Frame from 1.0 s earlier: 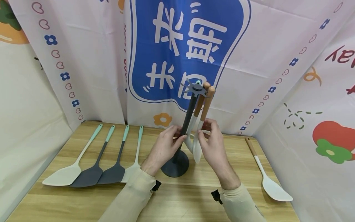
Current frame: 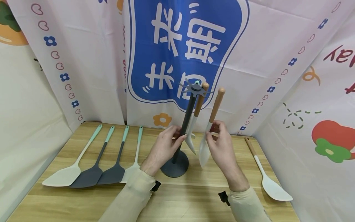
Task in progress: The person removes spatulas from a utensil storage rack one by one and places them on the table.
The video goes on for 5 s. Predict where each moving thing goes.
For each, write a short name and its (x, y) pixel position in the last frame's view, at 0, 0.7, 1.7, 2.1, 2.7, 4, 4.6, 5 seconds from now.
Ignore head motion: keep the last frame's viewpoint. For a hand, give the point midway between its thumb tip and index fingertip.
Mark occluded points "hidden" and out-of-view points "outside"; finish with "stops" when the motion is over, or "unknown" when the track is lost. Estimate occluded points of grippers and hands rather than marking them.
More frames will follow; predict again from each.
white spatula with wooden handle: (209, 128) (220, 132) (235, 139) (240, 143) (245, 152) (246, 163) stops
right hand: (204, 127) (215, 131) (231, 136) (236, 139) (241, 146) (242, 156) (240, 159) (240, 159)

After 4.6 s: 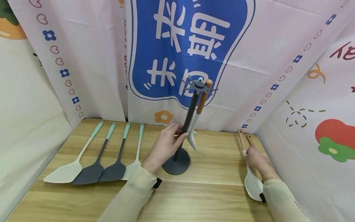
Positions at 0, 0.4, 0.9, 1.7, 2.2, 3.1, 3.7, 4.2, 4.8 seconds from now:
right hand: (241, 157) (241, 157) (241, 160) (230, 140) (222, 129) (213, 119) (204, 118) (195, 117) (191, 118)

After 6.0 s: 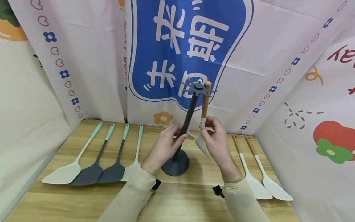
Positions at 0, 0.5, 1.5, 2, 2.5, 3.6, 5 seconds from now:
white spatula with wooden handle: (203, 121) (204, 121) (212, 122) (216, 128) (221, 133) (229, 145) (232, 154)
right hand: (197, 123) (198, 121) (206, 122) (211, 127) (216, 131) (223, 142) (227, 149)

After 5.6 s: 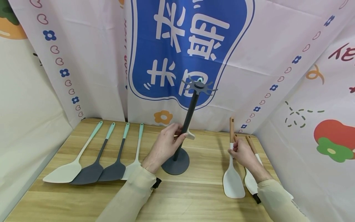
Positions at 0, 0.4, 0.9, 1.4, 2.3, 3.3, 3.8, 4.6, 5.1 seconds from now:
white spatula with wooden handle: (231, 154) (230, 156) (229, 158) (228, 160) (228, 162) (228, 167) stops
cream spatula with mint handle: (189, 132) (189, 132) (189, 132) (189, 132) (189, 132) (189, 132) (189, 132) (191, 124) (193, 118)
right hand: (226, 149) (224, 150) (223, 151) (224, 153) (217, 149) (190, 125) (184, 120) (186, 120) (188, 119)

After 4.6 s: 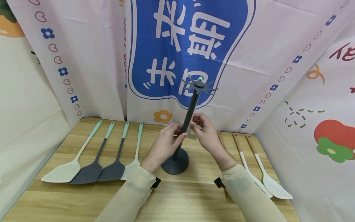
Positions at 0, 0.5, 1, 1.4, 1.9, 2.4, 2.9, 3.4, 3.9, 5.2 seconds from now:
cream spatula with mint handle: (190, 123) (192, 118) (199, 111) (202, 112) (206, 116) (209, 121) (209, 131) (208, 140) (209, 146) (208, 157)
right hand: (185, 120) (188, 119) (192, 115) (195, 117) (199, 121) (202, 126) (203, 134) (202, 141) (203, 147) (204, 158)

